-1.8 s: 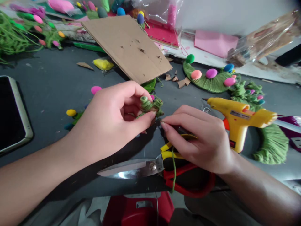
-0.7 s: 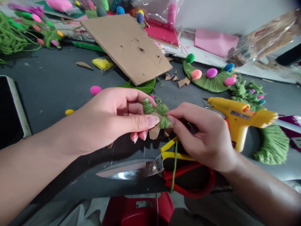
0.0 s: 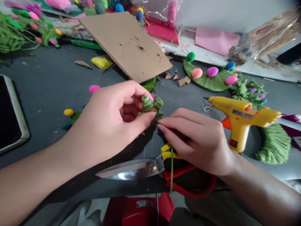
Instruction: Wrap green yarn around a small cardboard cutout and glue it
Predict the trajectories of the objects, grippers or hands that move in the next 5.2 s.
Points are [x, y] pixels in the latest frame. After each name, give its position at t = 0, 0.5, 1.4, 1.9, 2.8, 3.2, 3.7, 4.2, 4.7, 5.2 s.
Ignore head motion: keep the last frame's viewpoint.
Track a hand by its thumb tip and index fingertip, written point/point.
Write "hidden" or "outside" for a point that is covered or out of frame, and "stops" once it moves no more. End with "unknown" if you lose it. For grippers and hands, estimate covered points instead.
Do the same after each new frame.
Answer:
small cardboard star wrapped in green yarn: [152, 108] [154, 113] [152, 107] [154, 117] [150, 108] [154, 116] [159, 116] [152, 107] [157, 118] [158, 109]
left hand: [156, 114]/[155, 108] [158, 119]/[156, 113] [158, 111]/[153, 107] [158, 123]/[155, 121] [155, 114]/[151, 109] [159, 123]/[152, 117] [162, 120]/[159, 118] [156, 113]/[152, 107] [163, 122]/[156, 122] [161, 111]/[157, 110]
right hand: [165, 129]/[159, 132] [170, 120]/[166, 125] [163, 132]/[159, 134] [172, 121]/[167, 124] [165, 130]/[160, 128] [170, 123]/[165, 124] [172, 118]/[169, 124] [166, 132]/[161, 132] [176, 120]/[175, 126] [170, 125]/[166, 134]

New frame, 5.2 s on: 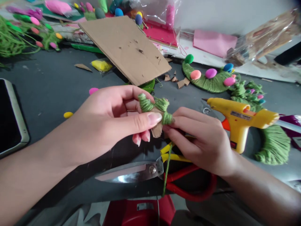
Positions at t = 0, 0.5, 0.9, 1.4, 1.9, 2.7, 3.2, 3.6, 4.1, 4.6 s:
small cardboard star wrapped in green yarn: [157, 112] [152, 112] [157, 115] [151, 110] [156, 118] [154, 104] [147, 96] [147, 104] [158, 129] [150, 105]
strand of green yarn: [168, 163] [170, 163] [169, 164] [168, 169] [171, 163] [168, 166] [169, 168] [169, 169] [178, 158] [171, 170]
left hand: [160, 114]/[157, 113] [157, 121]/[153, 114] [162, 123]/[154, 115] [157, 116]/[150, 112] [163, 123]/[155, 119] [156, 109]/[151, 102] [150, 99]/[145, 97] [150, 107]/[145, 104] [163, 134]/[157, 128] [157, 110]/[148, 107]
right hand: [169, 127]/[165, 136] [170, 125]/[164, 126] [172, 121]/[163, 125] [164, 134]/[162, 134] [173, 122]/[168, 124] [164, 130]/[161, 133] [162, 139]/[160, 143] [171, 146]/[168, 153] [185, 111]/[185, 119] [163, 137]/[162, 142]

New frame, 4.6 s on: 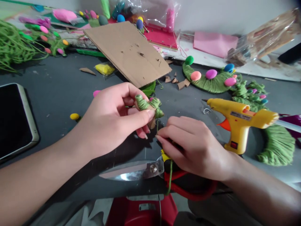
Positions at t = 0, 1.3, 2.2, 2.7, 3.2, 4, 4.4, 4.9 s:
small cardboard star wrapped in green yarn: [150, 107] [152, 116] [156, 119] [153, 114] [157, 124] [156, 105] [155, 103] [153, 112]
strand of green yarn: [171, 169] [172, 166] [175, 162] [172, 169] [175, 163] [173, 162] [170, 164] [174, 163]
left hand: [156, 111]/[147, 109] [156, 121]/[151, 116] [159, 126]/[154, 123] [160, 119]/[150, 122] [162, 128]/[155, 125] [160, 107]/[156, 105] [159, 106]/[153, 104] [159, 118]/[150, 112]
right hand: [163, 137]/[162, 142] [165, 130]/[164, 133] [176, 127]/[173, 136] [164, 140]/[164, 142] [174, 119]/[176, 129] [171, 122]/[171, 131] [164, 129]/[162, 135] [172, 124]/[168, 128]

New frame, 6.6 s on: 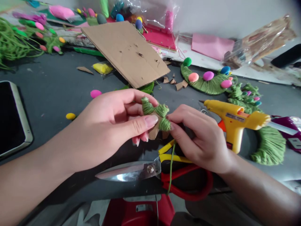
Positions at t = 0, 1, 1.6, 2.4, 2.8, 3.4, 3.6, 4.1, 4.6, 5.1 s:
small cardboard star wrapped in green yarn: [157, 116] [152, 115] [151, 126] [144, 128] [129, 111] [96, 72] [98, 72] [109, 80] [112, 84] [109, 81]
strand of green yarn: [172, 161] [170, 161] [167, 166] [175, 159] [156, 145] [138, 131] [135, 134] [137, 140] [139, 143] [137, 155]
scissors with red and yellow handles: [155, 168] [155, 168] [155, 168] [155, 168] [156, 167] [193, 127] [192, 130] [177, 126] [173, 126] [172, 127]
left hand: [161, 117]/[158, 109] [157, 125]/[161, 116] [159, 134]/[164, 127] [154, 137]/[155, 133] [142, 115]/[146, 114] [109, 80]/[112, 71] [114, 80]/[115, 75] [120, 85]/[125, 83] [122, 90]/[128, 90] [122, 88]/[124, 86]
right hand: [170, 124]/[165, 130] [168, 126]/[167, 132] [168, 136]/[164, 141] [182, 154]/[177, 154] [197, 180]/[185, 166] [218, 159]/[232, 161] [205, 158]/[230, 162] [184, 147]/[211, 152] [181, 146]/[204, 149] [178, 143]/[201, 146]

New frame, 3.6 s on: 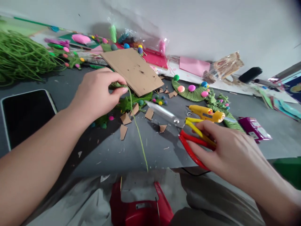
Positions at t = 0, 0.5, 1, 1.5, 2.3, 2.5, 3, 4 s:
small cardboard star wrapped in green yarn: [118, 85] [126, 90] [127, 93] [126, 92] [131, 96] [132, 97] [164, 125] [167, 153]
strand of green yarn: [139, 131] [141, 134] [142, 137] [141, 146] hidden hidden hidden hidden
scissors with red and yellow handles: [180, 123] [170, 121] [167, 122] [167, 124] [165, 134] [166, 136] [188, 160] [188, 160]
left hand: [128, 90]/[127, 87] [133, 94]/[135, 93] [134, 97]/[137, 97] [134, 96]/[135, 95] [139, 99]/[141, 97] [143, 102]/[145, 100] [176, 133]/[179, 129] [182, 160]/[170, 147]
right hand: [188, 141]/[203, 142] [175, 135]/[192, 138] [173, 136]/[189, 138] [171, 135]/[187, 137] [181, 141]/[175, 133] [176, 144]/[171, 135] [182, 160]/[177, 127] [182, 168]/[174, 156]

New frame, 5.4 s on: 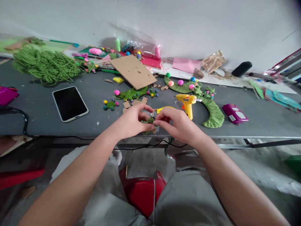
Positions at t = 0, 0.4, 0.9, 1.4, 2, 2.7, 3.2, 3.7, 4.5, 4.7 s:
small cardboard star wrapped in green yarn: [150, 124] [155, 126] [156, 117] [155, 118] [154, 121] [154, 123] [153, 123] stops
left hand: [158, 128]/[153, 114] [160, 129]/[157, 114] [160, 119]/[157, 110] [160, 120]/[157, 115] [159, 123]/[157, 119] [158, 124]/[156, 121] [159, 125]/[156, 121] [159, 126]/[157, 123] [158, 122]/[155, 121] [156, 121]/[153, 120]
right hand: [156, 122]/[158, 124] [158, 121]/[160, 124] [161, 117]/[159, 117] [160, 117]/[159, 120] [159, 121]/[160, 123] [160, 123]/[160, 125] [157, 124]/[158, 125] [157, 123]/[158, 125] [160, 120]/[160, 124] [167, 119]/[169, 124]

